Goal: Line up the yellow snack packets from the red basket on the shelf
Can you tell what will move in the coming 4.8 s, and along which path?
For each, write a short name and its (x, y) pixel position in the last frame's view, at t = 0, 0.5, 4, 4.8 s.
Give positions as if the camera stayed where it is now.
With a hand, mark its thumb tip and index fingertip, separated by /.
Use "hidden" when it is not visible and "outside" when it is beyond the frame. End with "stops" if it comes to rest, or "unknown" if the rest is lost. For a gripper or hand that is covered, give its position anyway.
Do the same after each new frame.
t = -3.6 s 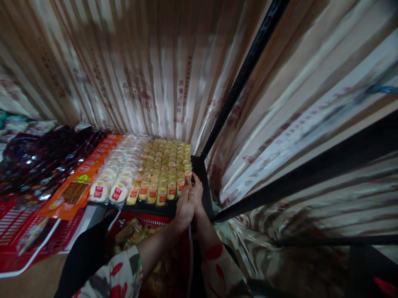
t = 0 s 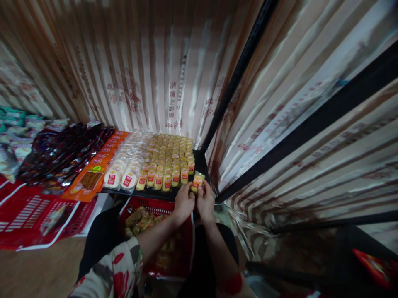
yellow snack packet: (198, 181) (192, 172) stops
left hand: (191, 194)/(192, 183) (185, 195)/(188, 183) (161, 223)/(163, 219) (177, 208)/(183, 193)
right hand: (200, 187)/(202, 179) (196, 176)/(196, 170) (167, 222)/(162, 218) (186, 205)/(188, 201)

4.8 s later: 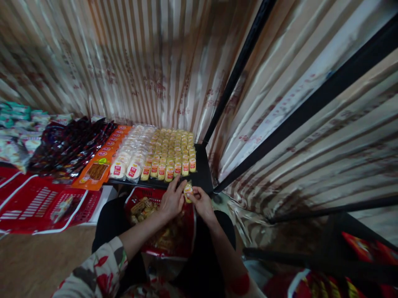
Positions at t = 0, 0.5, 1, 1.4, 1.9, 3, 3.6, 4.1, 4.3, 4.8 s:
yellow snack packet: (188, 192) (195, 169) stops
yellow snack packet: hidden hidden hidden hidden hidden (164, 214) (176, 200) (187, 185) (187, 176) (186, 172)
left hand: (181, 195)/(186, 182) (189, 191)/(193, 179) (187, 190)/(191, 179) (183, 197)/(190, 190) (146, 227)/(144, 219) (158, 219)/(163, 208) (172, 207)/(172, 201) (177, 197)/(177, 190) (181, 192)/(183, 185) (182, 188)/(186, 179)
right hand: (188, 193)/(190, 190) (197, 170)/(198, 169) (194, 173)/(195, 167) (195, 173)/(198, 168) (164, 217)/(161, 218) (171, 209)/(170, 208) (186, 194)/(183, 193) (188, 187)/(189, 181) (189, 178)/(191, 173) (190, 178)/(190, 172)

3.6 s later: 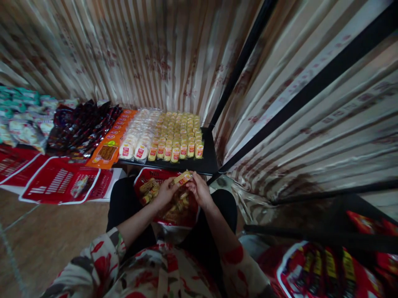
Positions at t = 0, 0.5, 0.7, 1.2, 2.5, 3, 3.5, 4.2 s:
yellow snack packet: (183, 178) (193, 165) (193, 158) (193, 153) stops
left hand: (179, 184)/(179, 179) (183, 176)/(183, 170) (187, 171)/(190, 165) (189, 168)/(192, 160) (163, 186)/(167, 184) (148, 186)/(147, 183) (159, 187)/(161, 185) (174, 191)/(175, 187)
right hand: (193, 172)/(189, 172) (194, 166)/(195, 162) (196, 158)/(197, 154) (196, 158)/(196, 154) (196, 168)/(193, 164) unknown

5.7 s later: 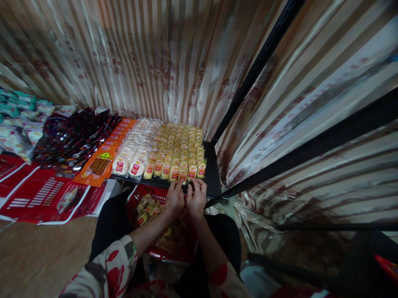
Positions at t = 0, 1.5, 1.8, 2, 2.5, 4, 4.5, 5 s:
yellow snack packet: hidden hidden hidden hidden (171, 215) (204, 183) (202, 176) (202, 177)
left hand: (181, 190)/(184, 179) (149, 226)/(151, 222) (151, 229)/(150, 221) (154, 224)/(155, 217) (164, 223)/(165, 210) (201, 202)/(204, 191) (202, 191)/(203, 183) (200, 195)/(202, 187)
right hand: (191, 186)/(190, 177) (163, 230)/(159, 228) (162, 226)/(158, 225) (164, 217)/(161, 220) (177, 220)/(177, 206) (206, 186)/(205, 181) (205, 177)/(205, 172) (204, 177)/(207, 171)

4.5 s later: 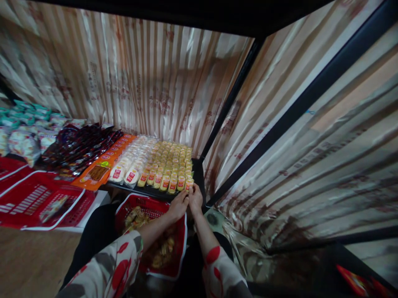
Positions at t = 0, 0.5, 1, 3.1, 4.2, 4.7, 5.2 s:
yellow snack packet: hidden hidden hidden hidden (161, 218) (156, 203) (151, 181)
left hand: (187, 198)/(189, 193) (185, 202)/(189, 195) (165, 226)/(170, 222) unknown
right hand: (192, 187)/(192, 183) (190, 187)/(194, 182) (190, 191)/(196, 186) (154, 233)/(152, 227) (161, 220)/(163, 215) (157, 205)/(158, 202) (152, 188)/(153, 185)

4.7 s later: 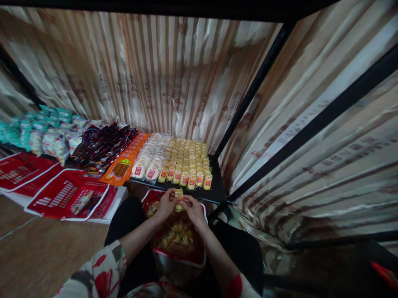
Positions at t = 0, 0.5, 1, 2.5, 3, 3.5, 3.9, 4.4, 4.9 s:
yellow snack packet: (178, 199) (171, 177) stops
yellow snack packet: hidden hidden hidden hidden hidden (179, 225) (189, 217) (199, 215) (204, 189)
left hand: (177, 198)/(178, 192) (168, 184)/(166, 176) (163, 185)/(162, 176) (163, 195)/(169, 189) (173, 248)/(175, 246) (175, 229)/(177, 223) (182, 218)/(185, 208) (199, 208)/(197, 205) (201, 191)/(198, 182)
right hand: (181, 201)/(180, 198) (173, 184)/(173, 182) (172, 182)/(174, 176) (174, 198)/(170, 190) (175, 241)/(176, 244) (183, 232)/(179, 222) (190, 225)/(190, 212) (204, 214)/(198, 214) (206, 195)/(205, 190)

